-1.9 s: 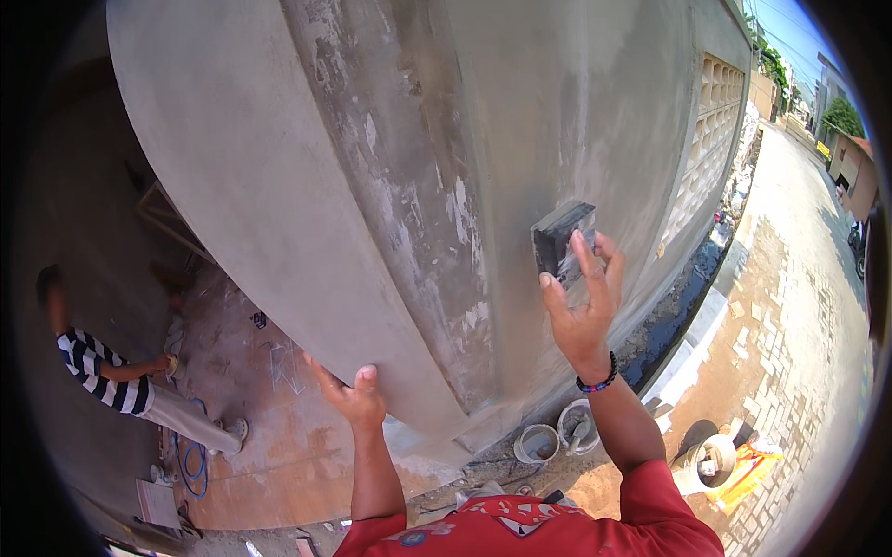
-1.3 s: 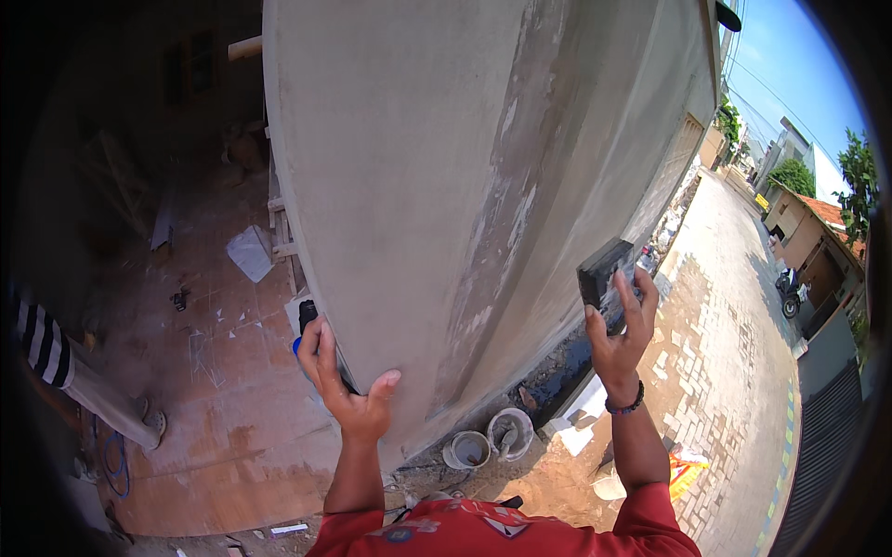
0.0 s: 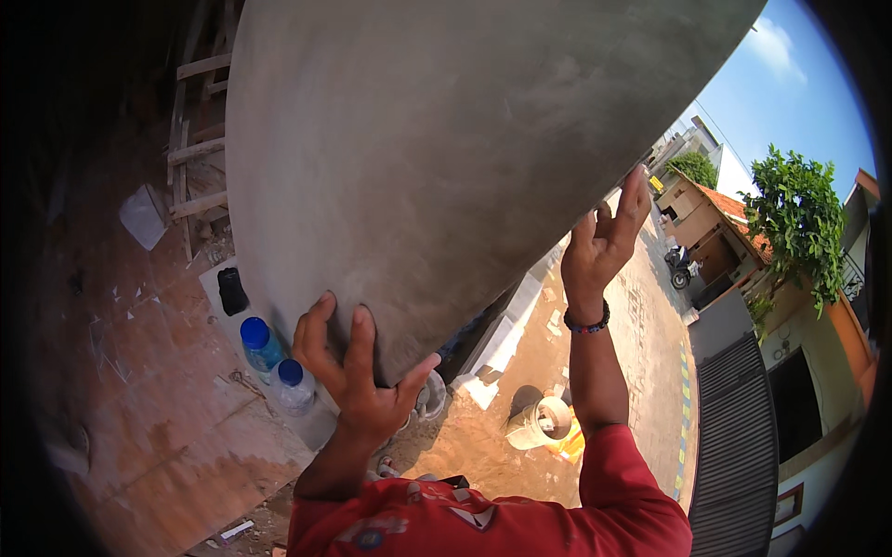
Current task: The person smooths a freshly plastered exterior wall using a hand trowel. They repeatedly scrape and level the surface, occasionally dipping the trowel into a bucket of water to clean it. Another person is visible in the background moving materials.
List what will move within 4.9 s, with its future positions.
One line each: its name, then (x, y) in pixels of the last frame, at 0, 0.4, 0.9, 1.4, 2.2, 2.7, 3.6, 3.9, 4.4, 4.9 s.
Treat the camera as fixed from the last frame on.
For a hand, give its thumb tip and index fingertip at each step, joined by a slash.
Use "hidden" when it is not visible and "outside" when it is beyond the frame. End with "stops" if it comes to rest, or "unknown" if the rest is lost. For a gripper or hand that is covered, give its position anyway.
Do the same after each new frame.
black rectangular sponge float: (636, 163) (667, 172) (664, 181) (661, 191) (635, 192) (591, 185) (708, 57) (687, 134) (744, 27) (733, 106)
left hand: (421, 355)/(358, 305) (446, 348)/(380, 298) (432, 353)/(368, 304) (417, 345)/(354, 300) (418, 340)/(360, 298) (418, 345)/(358, 301) (417, 348)/(353, 304) (419, 347)/(359, 302) (426, 356)/(358, 307) (397, 345)/(333, 300)
right hand: (583, 199)/(638, 165) (642, 188)/(670, 167) (623, 176)/(642, 148) (644, 223)/(670, 179) (621, 234)/(648, 179) (587, 197)/(619, 167) (710, 65)/(727, 54) (680, 144)/(709, 118) (753, 57)/(733, 1) (727, 118)/(752, 94)

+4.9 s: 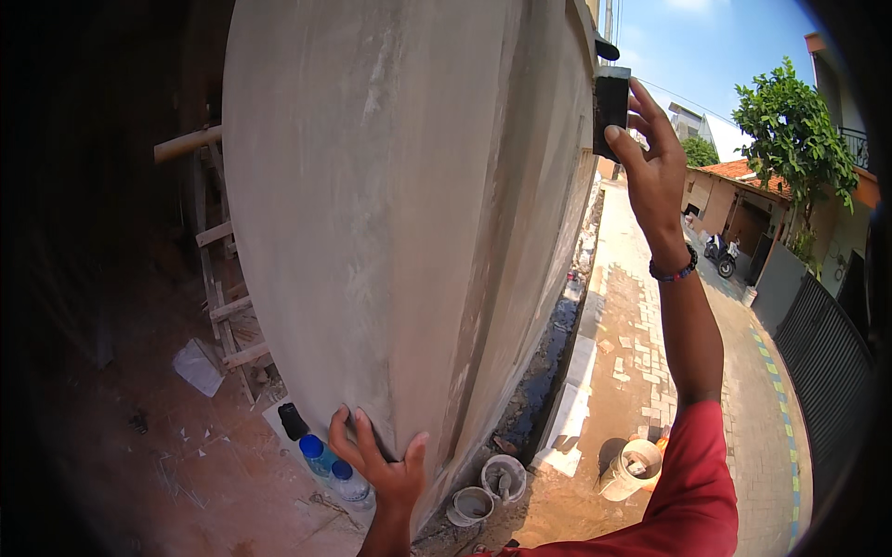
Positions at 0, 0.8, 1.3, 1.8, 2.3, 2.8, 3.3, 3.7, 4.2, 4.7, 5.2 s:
black rectangular sponge float: (612, 111) (576, 43) (591, 33) (584, 68) (567, 89) (570, 57) outside (548, 98) outside (551, 180) (527, 241)
left hand: (419, 436)/(355, 410) (393, 443)/(319, 423) (388, 443)/(316, 424) (391, 441)/(321, 420) (404, 438)/(334, 417) (423, 441)/(351, 417) (425, 447)/(354, 419) (426, 443)/(360, 417) (427, 446)/(357, 419) (417, 446)/(349, 419) (422, 446)/(350, 421)
right hand: (609, 129)/(627, 82) (567, 41)/(592, 10) (584, 34)/(599, 8) (578, 76)/(588, 47) (563, 95)/(576, 65) (567, 68)/(580, 35) outside (583, 128)/(530, 86) outside (546, 200)/(574, 151) (516, 264)/(548, 221)

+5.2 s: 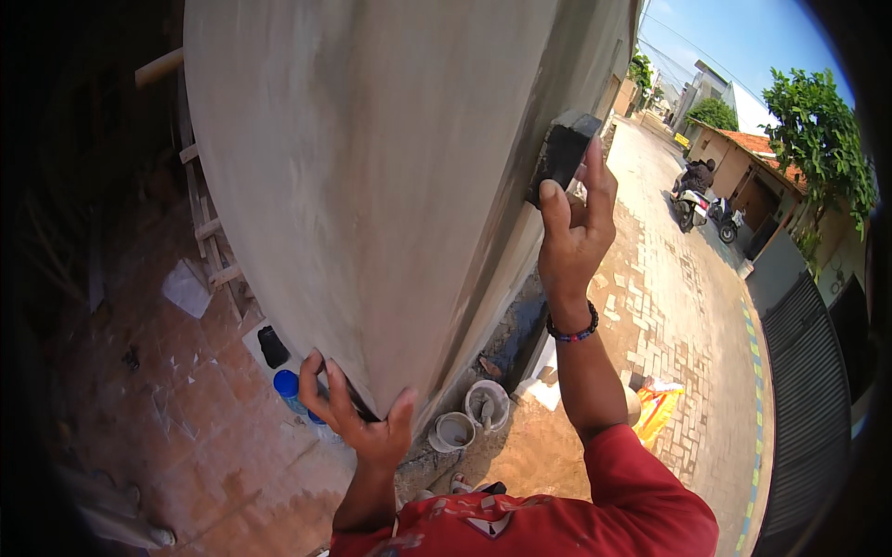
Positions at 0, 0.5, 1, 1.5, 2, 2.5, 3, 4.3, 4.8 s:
black rectangular sponge float: (563, 159) (533, 211) (657, 70) (537, 225) (647, 134) (620, 129) (639, 88) (499, 265) (482, 303)
left hand: (412, 391)/(328, 363) (386, 390)/(312, 362) (412, 384)/(334, 356) (415, 379)/(339, 351) (410, 376)/(337, 351) (413, 378)/(337, 352) (412, 374)/(339, 349) (379, 374)/(297, 345) (361, 369)/(286, 344)
right hand: (545, 185)/(592, 141) (515, 235)/(554, 198) (665, 103)/(653, 25) (549, 260)/(514, 225) (638, 154)/(687, 106) (615, 138)/(654, 100) (635, 96)/(667, 69) (474, 285)/(519, 253) (462, 320)/(492, 293)

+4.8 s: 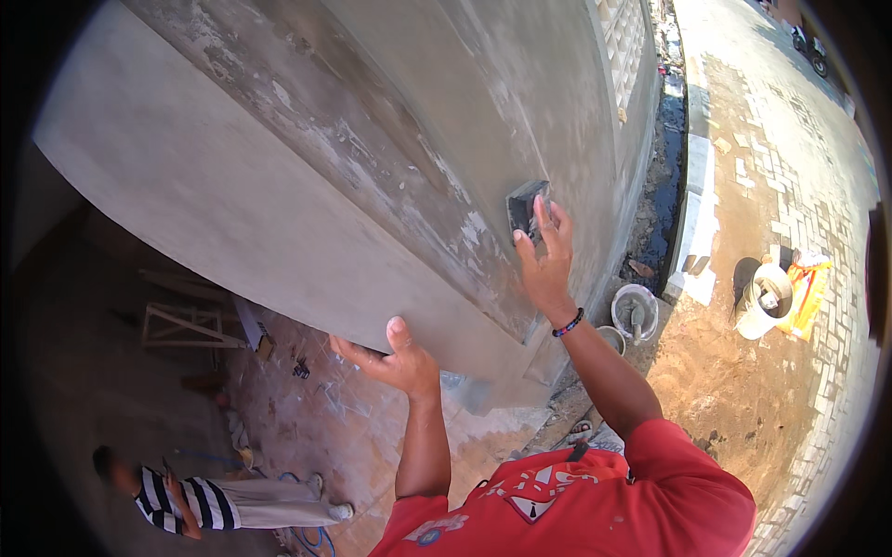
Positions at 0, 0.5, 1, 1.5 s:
black rectangular sponge float: (528, 212) (552, 209) (578, 206) (486, 162)
left hand: (389, 315)/(336, 313) (400, 323)/(343, 318) (428, 308)/(347, 306) (437, 300)/(358, 295)
right hand: (516, 235)/(534, 198) (426, 21)/outside (578, 239)/(581, 194) (527, 186)/(447, 167)

